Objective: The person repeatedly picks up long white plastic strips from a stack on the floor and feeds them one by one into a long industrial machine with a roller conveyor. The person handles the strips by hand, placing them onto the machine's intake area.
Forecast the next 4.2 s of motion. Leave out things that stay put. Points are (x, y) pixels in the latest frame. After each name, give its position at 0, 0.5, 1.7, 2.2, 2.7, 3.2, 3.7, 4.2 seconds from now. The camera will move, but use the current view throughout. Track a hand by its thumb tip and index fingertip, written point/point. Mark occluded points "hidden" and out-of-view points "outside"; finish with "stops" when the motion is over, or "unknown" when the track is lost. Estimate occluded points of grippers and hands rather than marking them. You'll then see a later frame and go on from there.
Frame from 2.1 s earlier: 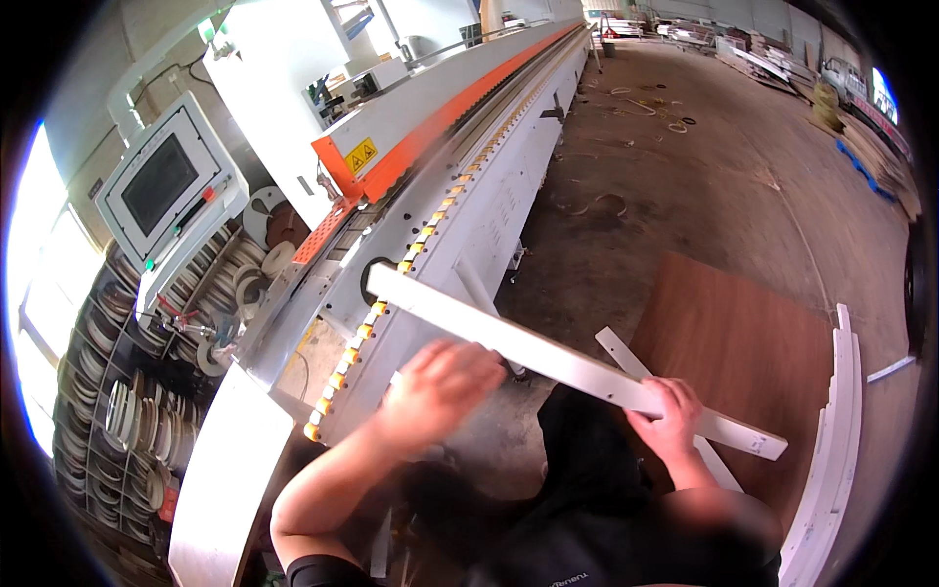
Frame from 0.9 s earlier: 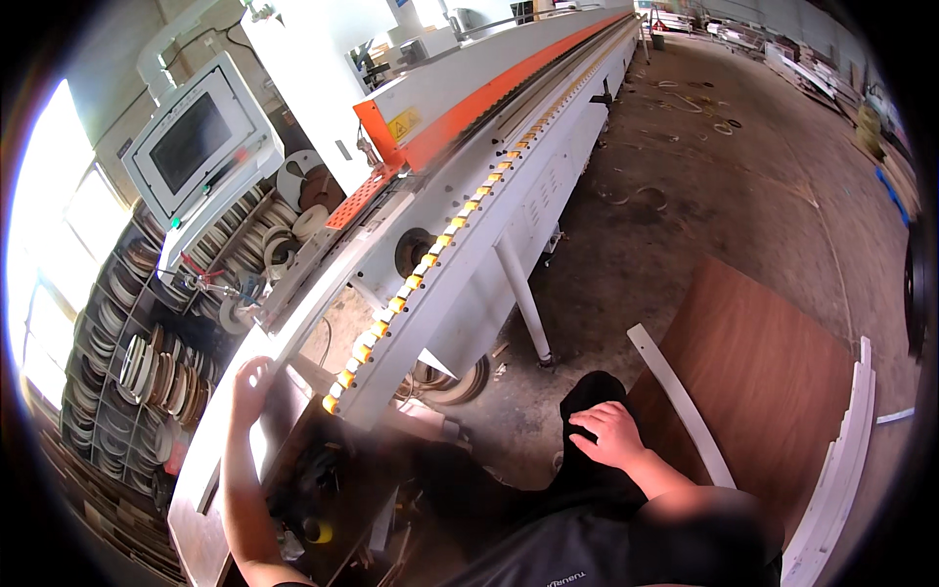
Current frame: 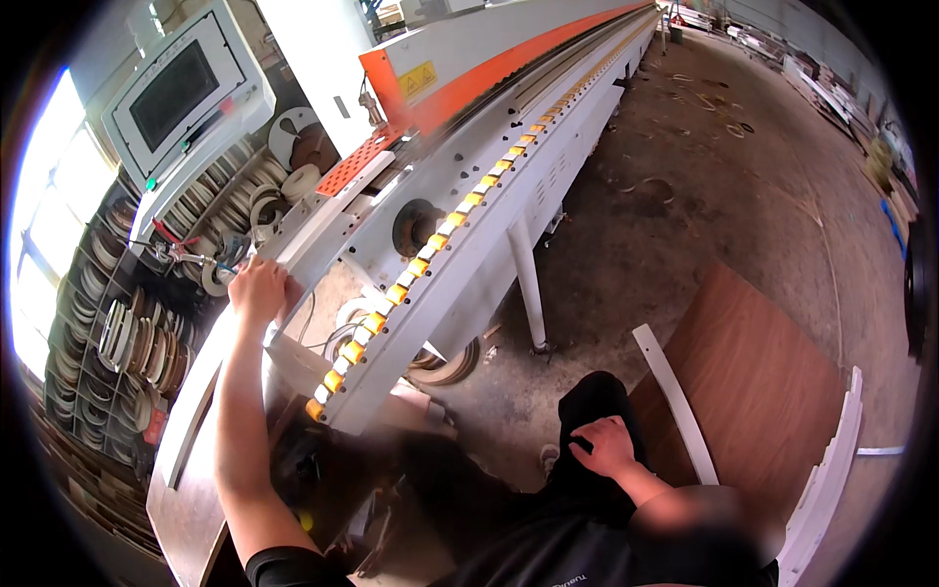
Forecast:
long white strip: (258, 288) (258, 294) (255, 296) (255, 296) (256, 295) (261, 284) (276, 267) (286, 252)
left hand: (279, 270)/(273, 276) (279, 279)/(278, 275) (276, 278)/(273, 274) (276, 279)/(272, 275) (274, 278)/(271, 275) (278, 272)/(277, 268) (302, 248)/(301, 243) (308, 240)/(305, 241)
right hand: (572, 446)/(576, 437) (578, 435)/(579, 433) (584, 414)/(591, 397) (582, 418)/(589, 398) (581, 418)/(588, 400) stops

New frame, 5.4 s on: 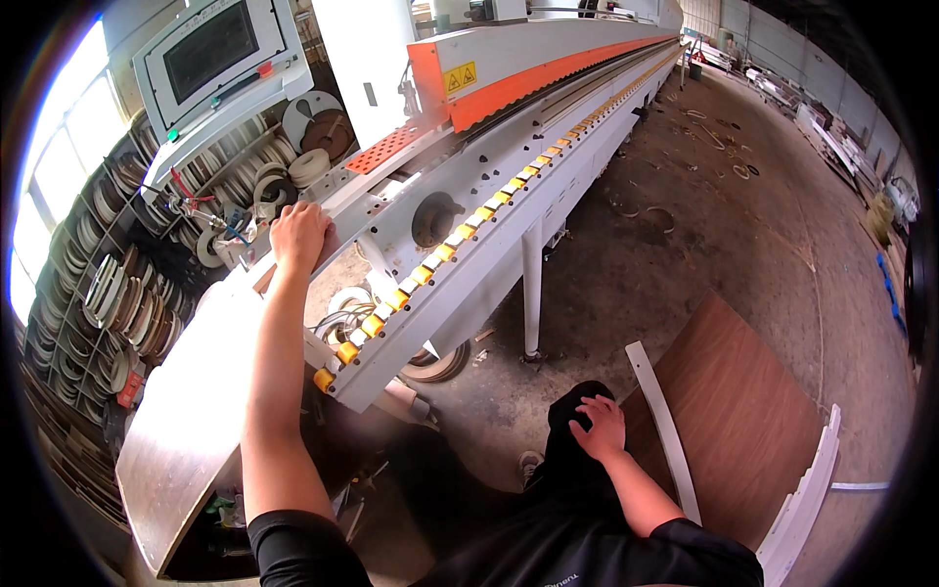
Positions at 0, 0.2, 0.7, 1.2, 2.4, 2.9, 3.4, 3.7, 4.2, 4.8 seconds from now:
long white strip: (357, 186) (361, 177) (400, 158) hidden hidden hidden hidden hidden hidden hidden
long white strip: (668, 430) (668, 430) (660, 424) (658, 369) (339, 282) (260, 288) (271, 258) stops
left hand: (323, 222)/(316, 220) (319, 223)/(311, 221) (319, 227)/(312, 220) (331, 218)/(329, 202) (287, 338)/(283, 309) (241, 313)/(240, 297) (289, 255)/(288, 256) (293, 244)/(290, 242) (295, 248)/(292, 239) (288, 251)/(284, 248)
right hand: (575, 423)/(582, 409) (610, 413)/(622, 398) (665, 477)/(681, 469) (663, 450)/(683, 444) (577, 452)/(587, 438) (571, 451)/(576, 439) (569, 449)/(574, 443) stops

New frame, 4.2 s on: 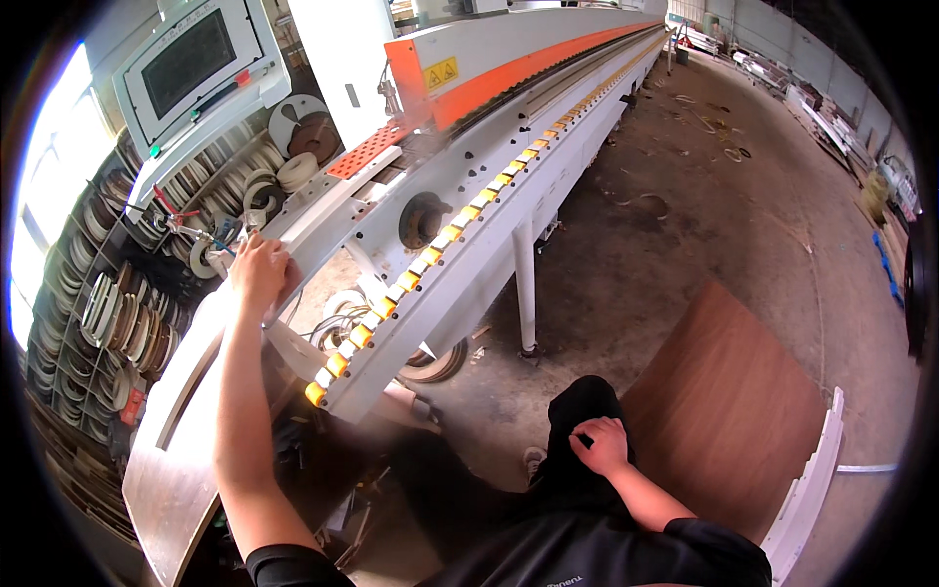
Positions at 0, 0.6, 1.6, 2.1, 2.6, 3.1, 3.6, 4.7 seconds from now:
long white strip: (258, 269) (254, 271) (255, 270) (254, 270) (255, 270) (264, 261) (303, 221) (336, 196)
left hand: (283, 257)/(279, 249) (276, 261)/(272, 258) (276, 257)/(272, 255) (276, 257)/(271, 255) (276, 257)/(272, 256) (280, 254)/(280, 250) (322, 214)/(322, 207) (312, 226)/(304, 210)

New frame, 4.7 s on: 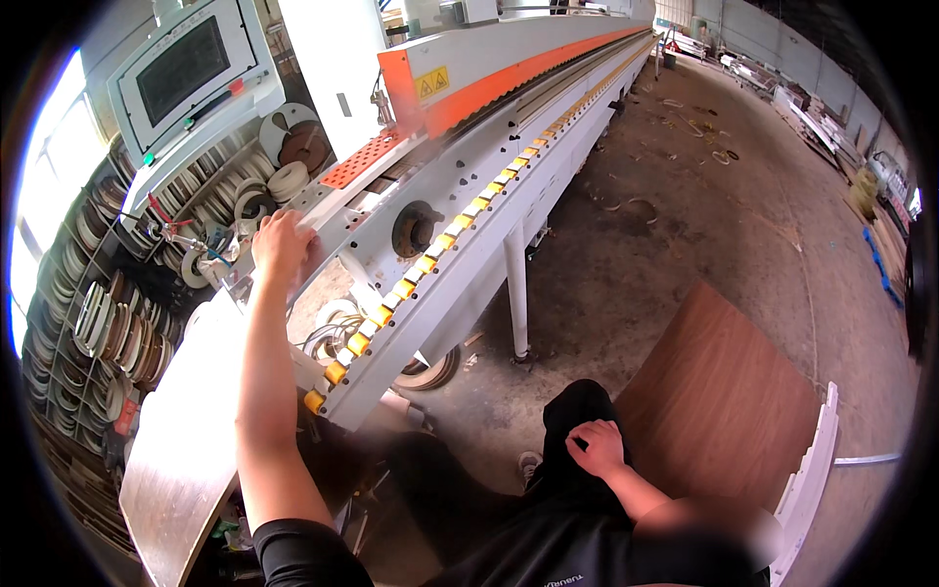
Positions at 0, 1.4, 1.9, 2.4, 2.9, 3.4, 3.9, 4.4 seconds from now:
stack of white strips: (810, 478) (810, 478) (810, 478) (810, 478) (810, 478) (792, 565) (779, 572) (757, 551)
left hand: (308, 234)/(299, 218) (384, 284)/(386, 234) (367, 267)/(367, 232) (368, 253)/(373, 217) (349, 260)/(361, 221) (355, 269)/(368, 228) (361, 347)/(376, 287) (407, 501)/(432, 439)
right hand: (570, 441)/(575, 440) (709, 539)/(710, 544) outside outside outside outside outside (741, 575)/(742, 578)

